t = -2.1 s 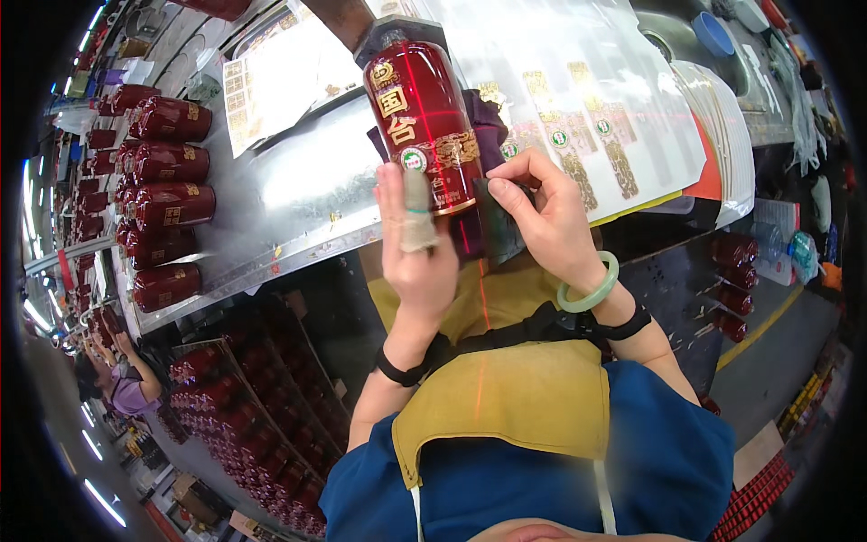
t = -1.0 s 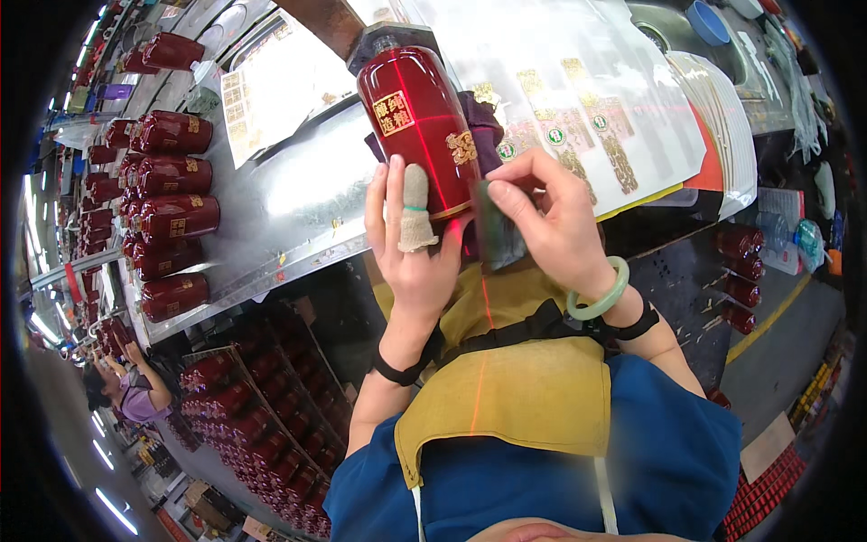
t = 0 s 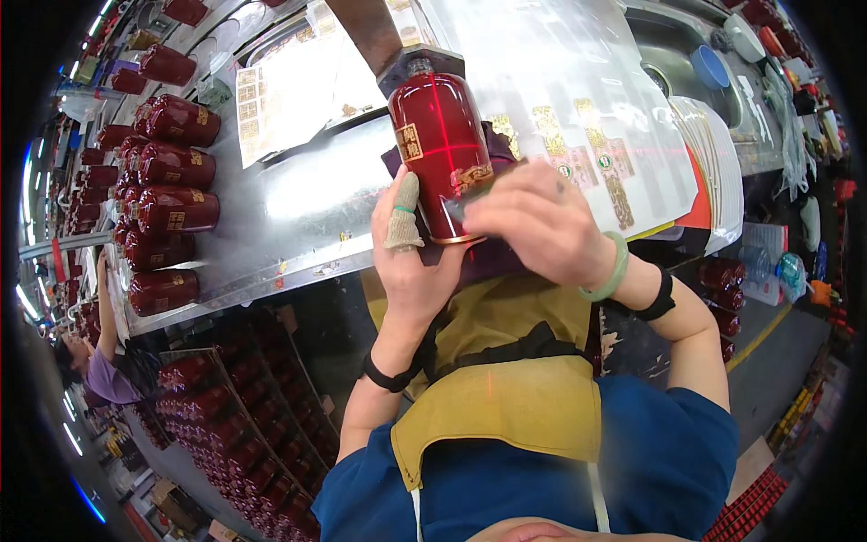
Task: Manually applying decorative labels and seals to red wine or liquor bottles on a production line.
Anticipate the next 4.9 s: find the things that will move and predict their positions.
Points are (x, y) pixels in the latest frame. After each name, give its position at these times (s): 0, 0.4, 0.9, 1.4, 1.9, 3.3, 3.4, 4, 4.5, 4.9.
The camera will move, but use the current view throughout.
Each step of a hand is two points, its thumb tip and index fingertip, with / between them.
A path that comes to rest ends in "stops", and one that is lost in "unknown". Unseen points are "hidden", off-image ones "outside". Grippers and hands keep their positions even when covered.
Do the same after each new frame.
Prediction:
red liquor bottle with gold labels: (442, 152) (443, 154) (447, 156) (445, 154) (513, 231) (709, 303) (712, 310) hidden hidden hidden
red liquor bottle with gold labels: hidden hidden hidden hidden hidden hidden hidden hidden (135, 229) (106, 238)
dark green scraper card: (463, 209) (461, 136) (457, 61) (544, 99) (565, 102) hidden hidden hidden hidden hidden
left hand: (462, 228)/(412, 177) (462, 230)/(407, 176) (458, 231)/(406, 172) (420, 194)/(389, 137) (498, 223)/(487, 166) (482, 211)/(485, 174) (493, 216)/(498, 178) (127, 244)/(110, 235) (124, 226)/(116, 222) (78, 234)/(77, 231)
right hand: (500, 216)/(480, 209) (493, 218)/(480, 207) (461, 71)/(458, 54) (558, 109)/(552, 80) (535, 117)/(536, 93) (723, 307)/(722, 309) (726, 312)/(723, 316) (744, 247)/(746, 246) (733, 197)/(739, 192) (694, 170)/(696, 163)

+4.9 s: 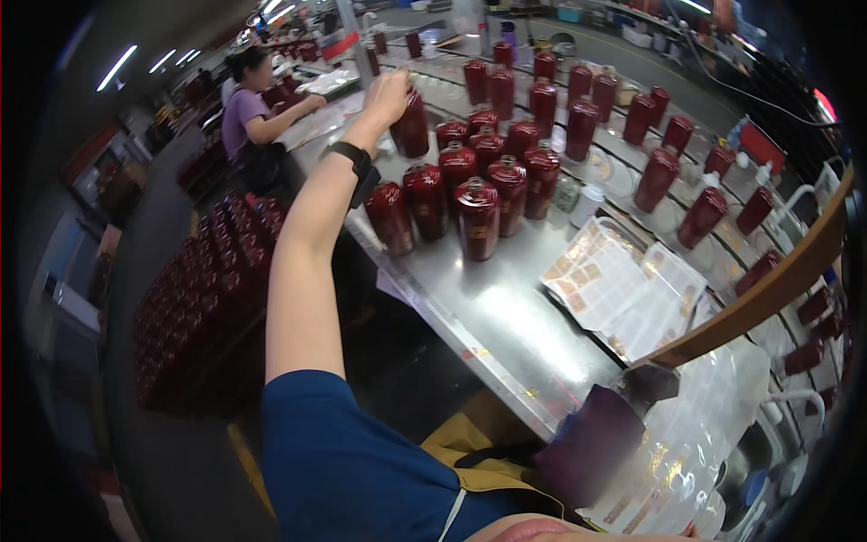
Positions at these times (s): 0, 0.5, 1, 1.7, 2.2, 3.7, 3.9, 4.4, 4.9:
red liquor bottle with gold labels: (409, 125) (578, 363) (605, 459) (631, 430) (636, 434) (632, 431) (630, 430) (626, 426) (624, 424)
thin gold trim strip: hidden hidden hidden hidden hidden hidden hidden (713, 511) (639, 504)
left hand: (404, 86)/(404, 82) (579, 252)/(590, 257) (634, 375)/(632, 380) (627, 389)/(640, 377) (584, 489)/(624, 427) (586, 466)/(625, 429) (584, 467)/(625, 430) (582, 466)/(612, 411) (579, 465)/(604, 409)
right hand: (687, 532)/(691, 530) (606, 475)/(665, 402) (560, 515)/(633, 450) (583, 477)/(653, 435) (641, 484)/(670, 460) (714, 515)/(711, 523) (719, 515)/(714, 521) (721, 512)/(721, 507) (639, 517)/(639, 515)

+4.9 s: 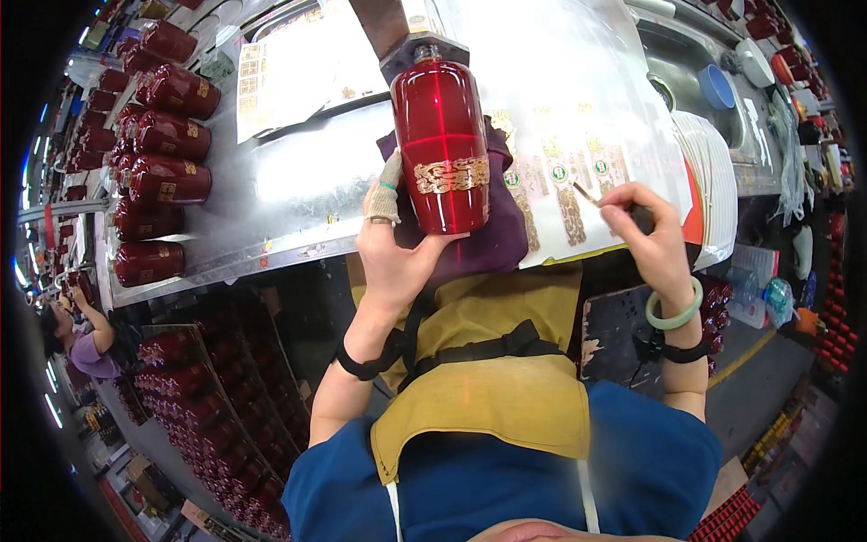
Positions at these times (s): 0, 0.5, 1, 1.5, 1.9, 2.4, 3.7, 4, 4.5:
dark green scraper card: (639, 217) (569, 244) (532, 236) (533, 235) (533, 234) (530, 232) (546, 231) (552, 223) (547, 222)
thin gold trim strip: (588, 196) (502, 229) (464, 229) (463, 231) (462, 231) (456, 231) (470, 230) (471, 227) (483, 225)
left hand: (460, 227)/(402, 157) (451, 224)/(403, 161) (444, 229)/(406, 167) (440, 228)/(409, 174) (441, 226)/(406, 171) (423, 237)/(394, 194) (437, 226)/(438, 221) (430, 226)/(424, 211) (443, 230)/(454, 220)
right hand: (605, 211)/(605, 209) (517, 234)/(522, 230) (485, 231)/(495, 229) (483, 228)/(496, 228) (481, 228)/(496, 228) (479, 227)/(497, 227) (494, 229)/(508, 227) (503, 223)/(518, 220) (501, 219)/(514, 218)

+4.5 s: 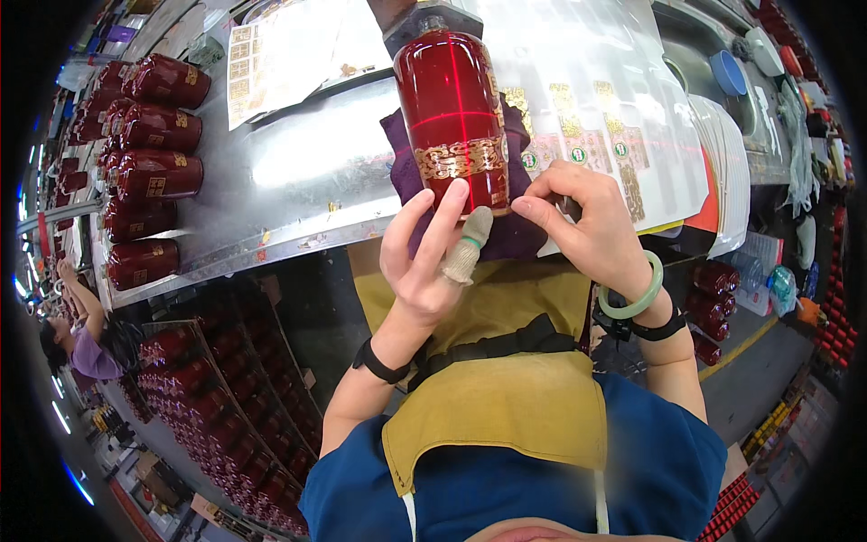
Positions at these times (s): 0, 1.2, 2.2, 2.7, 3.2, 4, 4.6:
thin gold trim strip: (500, 211) (482, 214) (490, 213) (484, 212) (504, 207) stops
left hand: (456, 216)/(469, 206) (451, 210)/(439, 191) (447, 215)/(450, 201) (451, 210)/(439, 191) (466, 214)/(479, 205) (467, 211)/(471, 199) (459, 214)/(469, 200)

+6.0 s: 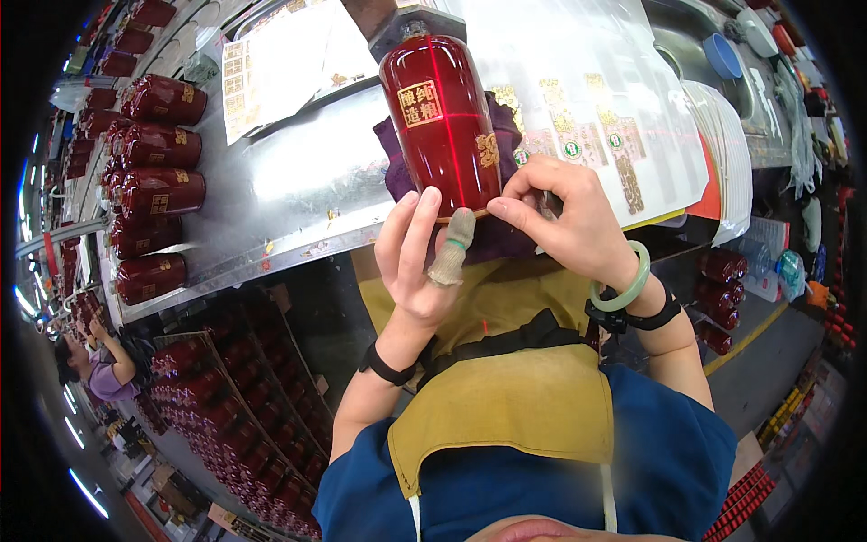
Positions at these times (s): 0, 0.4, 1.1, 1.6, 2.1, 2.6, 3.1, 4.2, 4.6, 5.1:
red liquor bottle with gold labels: (440, 125) (440, 125) (439, 125) (438, 127) (434, 125) (432, 127) (434, 127) (436, 126) (440, 124) (561, 242)
dark green scraper card: (549, 205) (560, 192) (535, 197) (550, 198) (509, 229) (510, 231) (506, 231) (513, 242) (538, 201) (667, 146)
thin gold trim strip: (480, 213) (484, 210) (473, 216) (473, 214) (457, 216) (454, 216) (464, 215) (454, 216) (463, 214) hidden
left hand: (443, 220)/(456, 207) (452, 210)/(448, 205) (447, 221)/(443, 202) (473, 211)/(481, 189) (449, 209)/(424, 157) (435, 208)/(421, 162) (440, 212)/(438, 176) (421, 220)/(405, 176) (377, 138)/(394, 119) (529, 242)/(502, 142)
right hand: (497, 208)/(513, 205) (508, 194)/(521, 194) (487, 201)/(501, 200) (555, 178)/(546, 162) (505, 200)/(505, 189) (508, 199)/(506, 191) (505, 202)/(503, 194) (516, 201)/(520, 195) (540, 172)/(532, 163) (652, 150)/(650, 124)

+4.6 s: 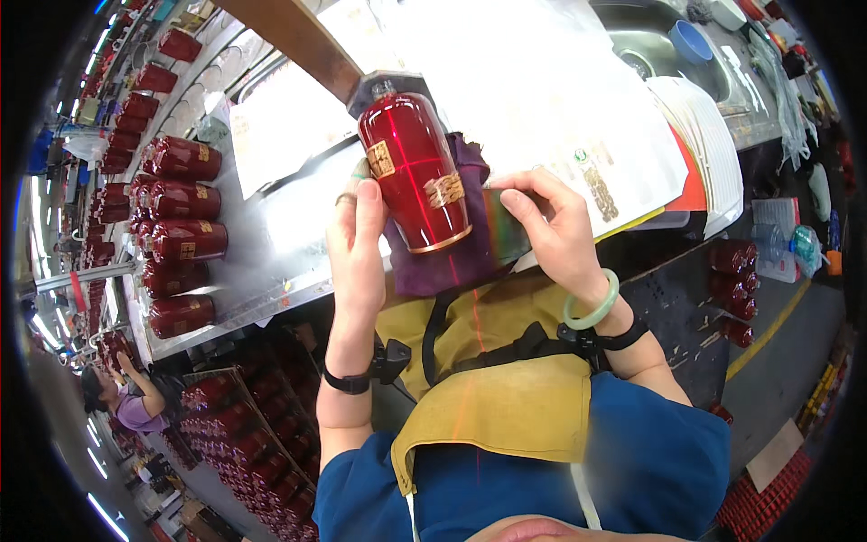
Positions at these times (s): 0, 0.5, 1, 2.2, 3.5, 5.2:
red liquor bottle with gold labels: (413, 169) (515, 257) (689, 317) (732, 276) hidden hidden
red liquor bottle with gold labels: hidden hidden hidden hidden (130, 223) (422, 172)
dark green scraper card: (507, 224) (598, 152) hidden hidden hidden hidden
left hand: (359, 189)/(377, 169) (480, 260)/(464, 177) (602, 249)/(626, 172) (408, 231)/(400, 199) (105, 222)/(104, 223) (388, 164)/(384, 146)
right hand: (504, 198)/(497, 190) (567, 161)/(571, 136) (703, 324)/(700, 321) (754, 285)/(757, 281) (647, 132)/(649, 120) (416, 159)/(430, 146)

